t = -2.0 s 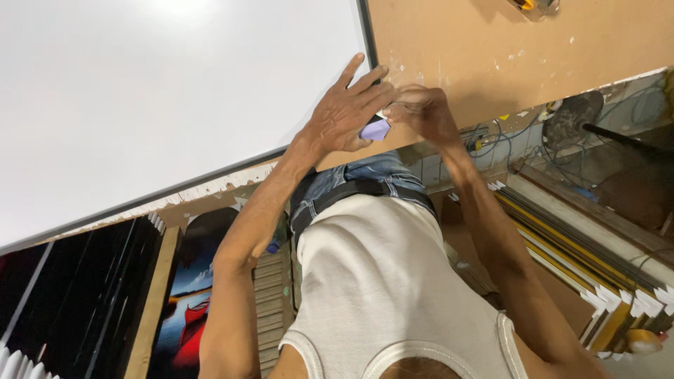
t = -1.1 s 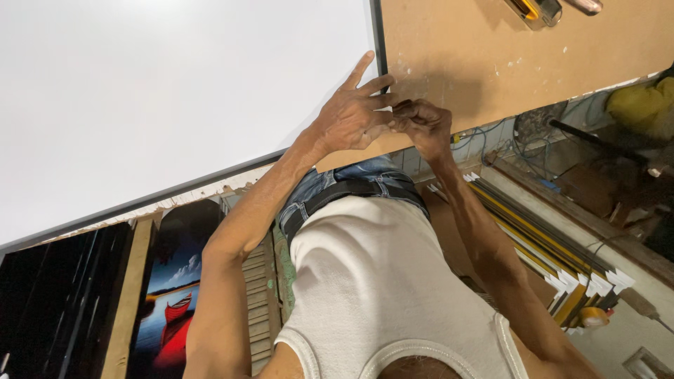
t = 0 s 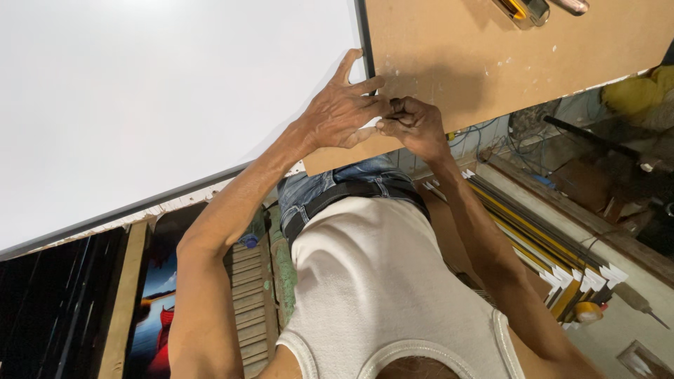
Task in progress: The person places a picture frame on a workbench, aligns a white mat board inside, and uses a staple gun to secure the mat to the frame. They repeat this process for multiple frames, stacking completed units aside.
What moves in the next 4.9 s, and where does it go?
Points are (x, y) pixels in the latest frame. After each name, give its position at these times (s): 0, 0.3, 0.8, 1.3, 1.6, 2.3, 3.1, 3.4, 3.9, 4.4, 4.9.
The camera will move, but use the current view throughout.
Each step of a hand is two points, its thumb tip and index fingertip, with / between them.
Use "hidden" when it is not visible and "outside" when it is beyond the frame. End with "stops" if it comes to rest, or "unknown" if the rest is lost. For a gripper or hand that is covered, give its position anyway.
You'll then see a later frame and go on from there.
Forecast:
black-framed picture of orange moon and tree: (158, 93) (158, 93) (158, 93) (158, 93) (158, 93) (158, 93) (158, 93) (25, 151) (94, 20) (11, 119) (27, 191)
metal and yellow staple gun: (531, 9) (531, 9) (516, 4) (438, 122) (425, 129) (417, 121) (466, 60) stops
white and lilac paper corner protector: (373, 123) (374, 122) (367, 115) (381, 112) (383, 109) (376, 106) (369, 76) (366, 64) (422, 44) (257, 144) (39, 276)
left hand: (380, 126)/(383, 108) (384, 127)/(384, 109) (374, 128)/(381, 105) (382, 127)/(389, 99) (382, 123)/(393, 94) (372, 125)/(385, 91) (377, 102)/(375, 98) (345, 97)/(341, 85) (340, 128)/(347, 119) (198, 235)/(189, 294) (189, 238)/(145, 253)
right hand: (382, 125)/(385, 115) (385, 121)/(386, 117) (512, 31)/(521, 4) (468, 152)/(458, 123) (438, 158)/(435, 115) (426, 128)/(427, 110) (353, 39)/(361, 5) (352, 23)/(352, 7) outside outside outside

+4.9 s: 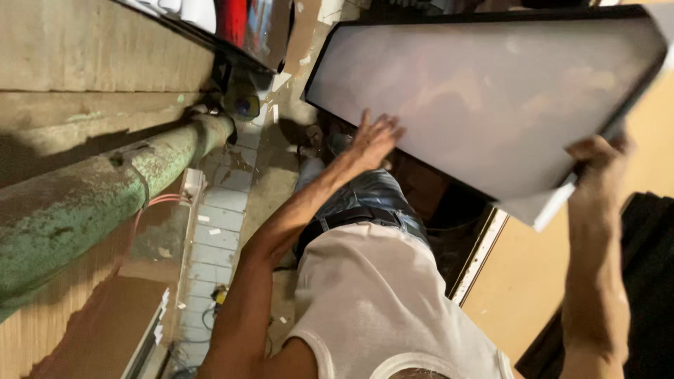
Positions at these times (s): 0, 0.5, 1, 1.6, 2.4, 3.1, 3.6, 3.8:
black-framed picture of orange moon and tree: (474, 100) (366, 40) (310, 8) (263, 17) stops
black-framed blue picture with red flowers: hidden hidden hidden hidden outside outside outside (597, 351)
white and lilac paper corner protector: (542, 207) (391, 86) (305, 40) (225, 4) hidden hidden hidden hidden
left hand: (390, 172)/(402, 130) (270, 191)/(267, 191) (276, 145)/(271, 144) (286, 154)/(281, 152) (518, 224)/(525, 221) outside outside outside
right hand: (579, 146)/(585, 123) (396, 16)/outside outside (367, 112)/(361, 114) outside outside outside outside

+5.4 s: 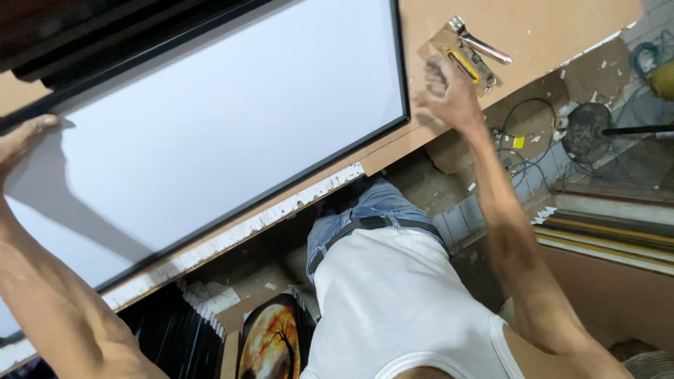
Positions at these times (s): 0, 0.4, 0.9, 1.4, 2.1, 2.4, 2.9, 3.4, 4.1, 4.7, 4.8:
black-framed blue picture with red flowers: (200, 147) (198, 161) (219, 137) (216, 164) (219, 151) stops
white and lilac paper corner protector: hidden hidden hidden outside outside (355, 31) (355, 43) (358, 41) (358, 42) (360, 31) (361, 28)
left hand: (71, 126)/(39, 139) (159, 92)/(135, 88) (278, 21)/(275, 10) (287, 56)/(279, 43) outside (331, 18)/(328, 16) (330, 41)/(330, 39) (337, 39)/(338, 35) (350, 63)/(352, 30) (377, 45)/(358, 28) (373, 45)/(357, 27)
right hand: (416, 99)/(431, 63) (513, 52)/(517, 34) outside outside outside (370, 34)/(369, 16) (369, 52)/(367, 43) (370, 48)/(369, 43) (375, 61)/(363, 56) (417, 35)/(423, 11) (465, 59)/(473, 27)

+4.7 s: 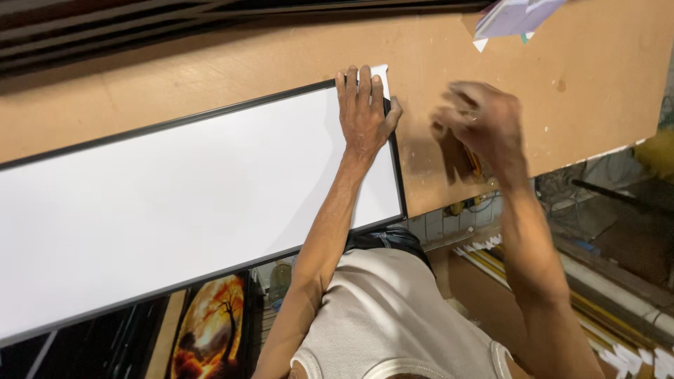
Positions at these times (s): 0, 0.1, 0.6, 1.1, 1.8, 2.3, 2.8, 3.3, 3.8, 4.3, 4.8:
black-framed blue picture with red flowers: (179, 205) (179, 205) (179, 205) (179, 205) (179, 205) (197, 200) (185, 171) (191, 176) (207, 177) (317, 187) (317, 187)
metal and yellow staple gun: (471, 158) (471, 158) (468, 116) (419, 61) (449, 80) (482, 105) stops
white and lilac paper corner protector: (379, 77) (381, 74) (379, 69) (381, 71) (383, 66) (359, 67) (337, 28) (349, 28) (354, 37) hidden hidden
white and lilac paper corner protector: hidden hidden hidden hidden hidden hidden hidden outside outside (484, 169) (419, 184)
left hand: (393, 97)/(377, 75) (388, 95)/(376, 73) (387, 88)/(373, 68) (393, 89)/(379, 71) (393, 82)/(379, 65) (342, 233)/(337, 220) (320, 205)/(319, 197) (300, 227)/(299, 224) (330, 219)/(329, 218) (453, 183)/(449, 175) (431, 223)/(422, 210)
right hand: (436, 112)/(451, 87) (476, 148)/(495, 118) (464, 134)/(474, 118) (453, 68)/(439, 48) (465, 99)/(468, 77) (518, 53)/(548, 15) (483, 18)/outside (475, 2)/outside (513, 13)/outside (506, 177)/(460, 138) (430, 167)/(422, 161)

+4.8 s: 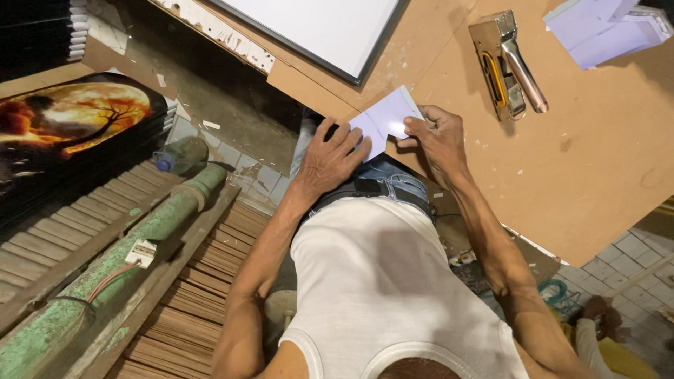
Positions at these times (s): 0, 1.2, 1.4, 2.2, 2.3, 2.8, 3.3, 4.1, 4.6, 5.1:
metal and yellow staple gun: (505, 68) (505, 68) (505, 68) (505, 68) (505, 68) (505, 68) (505, 68) (505, 68) (477, 112) (374, 148)
white and lilac paper corner protector: (383, 121) (361, 98) (361, 98) (364, 88) (363, 87) (360, 86) (360, 90) (350, 102) (351, 107) (348, 109)
left hand: (360, 162)/(365, 136) (333, 109)/(337, 96) (333, 111)/(337, 96) (343, 106)/(345, 90) (343, 105)/(345, 90) (346, 98)/(344, 91) (352, 90)/(348, 92) (332, 108)/(345, 102) (335, 113)/(351, 108) (342, 111)/(360, 106)
right hand: (406, 119)/(404, 112) (383, 92)/(387, 86) (381, 93)/(387, 87) (370, 80)/(376, 80) (369, 78)/(378, 80) (361, 78)/(377, 76) (356, 106)/(370, 92) (420, 112)/(436, 101) (459, 152)/(471, 147) (375, 188)/(385, 152)

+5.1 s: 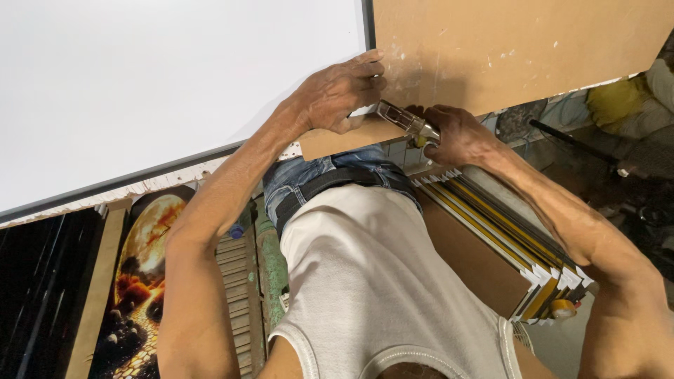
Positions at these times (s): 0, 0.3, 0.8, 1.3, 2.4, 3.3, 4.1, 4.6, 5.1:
black-framed blue picture with red flowers: (158, 79) (158, 79) (158, 79) (158, 79) (158, 79) (10, 113) (14, 112) outside (151, 60)
metal and yellow staple gun: (411, 124) (404, 125) (400, 122) (432, 97) (449, 84) (470, 78) stops
white and lilac paper corner protector: (364, 109) (365, 111) (363, 110) (362, 103) (362, 102) (350, 73) (350, 142) hidden hidden
left hand: (361, 116)/(372, 99) (367, 118)/(371, 100) (362, 119)/(364, 102) (360, 117)/(378, 87) (362, 114)/(374, 88) (249, 116)/(224, 120) (142, 118)/(173, 116) outside/(4, 255) outside
right hand: (430, 149)/(414, 113) (419, 152)/(405, 116) (408, 137)/(410, 123) (438, 126)/(449, 115) (445, 114)/(459, 98) outside outside (44, 258)/outside (322, 152)/(345, 164)

